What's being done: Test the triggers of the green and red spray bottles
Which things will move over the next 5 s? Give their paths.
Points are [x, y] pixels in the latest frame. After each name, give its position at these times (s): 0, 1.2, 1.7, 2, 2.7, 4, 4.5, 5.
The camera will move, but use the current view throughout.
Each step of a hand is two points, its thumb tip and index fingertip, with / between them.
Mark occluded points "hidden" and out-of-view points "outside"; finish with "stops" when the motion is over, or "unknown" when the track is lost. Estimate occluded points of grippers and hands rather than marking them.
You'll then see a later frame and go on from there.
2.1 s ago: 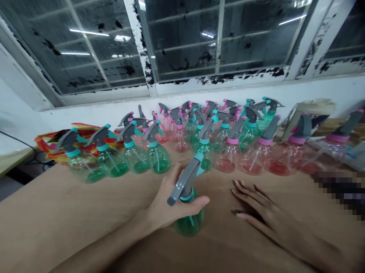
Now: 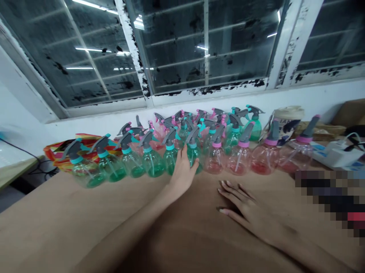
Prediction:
green spray bottle: [193, 152] [169, 202] [164, 209] [173, 205] [176, 199] [178, 196] stops
left hand: [197, 159]/[189, 145] [164, 217]/[162, 195] [175, 211]/[169, 167] [178, 196]/[189, 174] [184, 186]/[192, 182] [187, 188]/[200, 171] [189, 185]/[189, 182] [187, 186]/[194, 174]

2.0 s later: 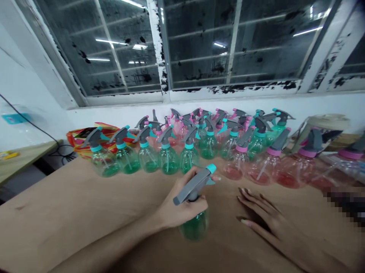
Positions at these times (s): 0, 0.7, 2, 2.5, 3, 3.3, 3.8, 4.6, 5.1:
green spray bottle: [193, 206] [199, 198] [202, 196] stops
left hand: [202, 198]/[215, 176] [210, 188]/[219, 185] [214, 191]/[228, 174] [216, 188]/[215, 184] [211, 189]/[221, 176] [210, 192]/[217, 181] [217, 191]/[217, 183] [213, 191]/[222, 176] [215, 191]/[220, 182]

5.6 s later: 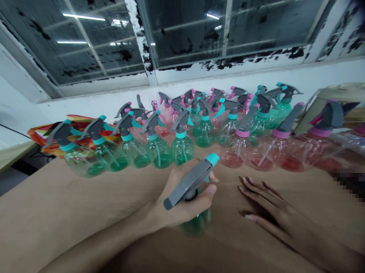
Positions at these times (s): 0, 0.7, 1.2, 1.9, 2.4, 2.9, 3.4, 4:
green spray bottle: [193, 199] [196, 196] [194, 197] [204, 197] [203, 191] [209, 145] [209, 139] [210, 137]
left hand: [211, 187]/[214, 183] [204, 189]/[217, 172] [210, 184]/[208, 184] [218, 180]/[208, 160] [207, 185]/[198, 175] [215, 141]/[205, 135] [214, 136]/[206, 129] [198, 186]/[192, 161]
right hand: [250, 217]/[243, 187] [250, 216]/[243, 186] [250, 217]/[243, 187] [248, 216]/[240, 187] [248, 216]/[238, 187] [251, 217]/[239, 188] [256, 198]/[247, 181] [236, 139]/[246, 131]

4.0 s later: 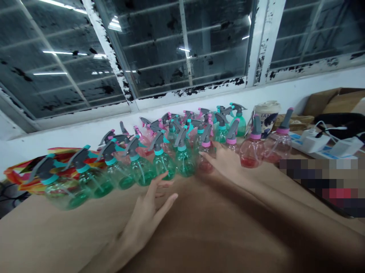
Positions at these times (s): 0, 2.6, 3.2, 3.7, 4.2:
pinkish-red spray bottle: [206, 151] hidden [172, 197] [171, 196] hidden
right hand: [203, 151]/[212, 143] [222, 199]/[215, 182] stops

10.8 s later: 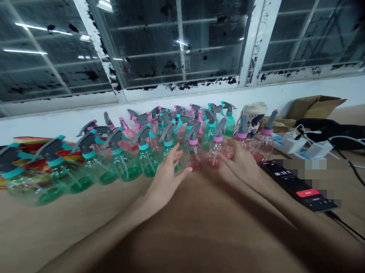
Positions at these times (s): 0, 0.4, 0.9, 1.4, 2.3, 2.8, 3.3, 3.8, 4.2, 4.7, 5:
pinkish-red spray bottle: [217, 146] [218, 147] [185, 201] [147, 221] [149, 196] [150, 195] stops
left hand: [190, 168]/[179, 145] [180, 213]/[182, 194] [189, 215]/[178, 171] [150, 204]/[157, 185] [160, 177]/[158, 182] [157, 182]/[159, 180] [158, 178]/[160, 179] [155, 180]/[159, 179] [154, 183]/[158, 180] [157, 177]/[158, 183] [156, 180]/[163, 178]
right hand: [218, 153]/[226, 140] [213, 150]/[223, 143] [178, 220]/[193, 199] [145, 258]/[157, 207] [198, 206]/[195, 188] [200, 207]/[195, 189] [201, 212]/[195, 187] [201, 207]/[196, 186] [202, 203]/[196, 187] stops

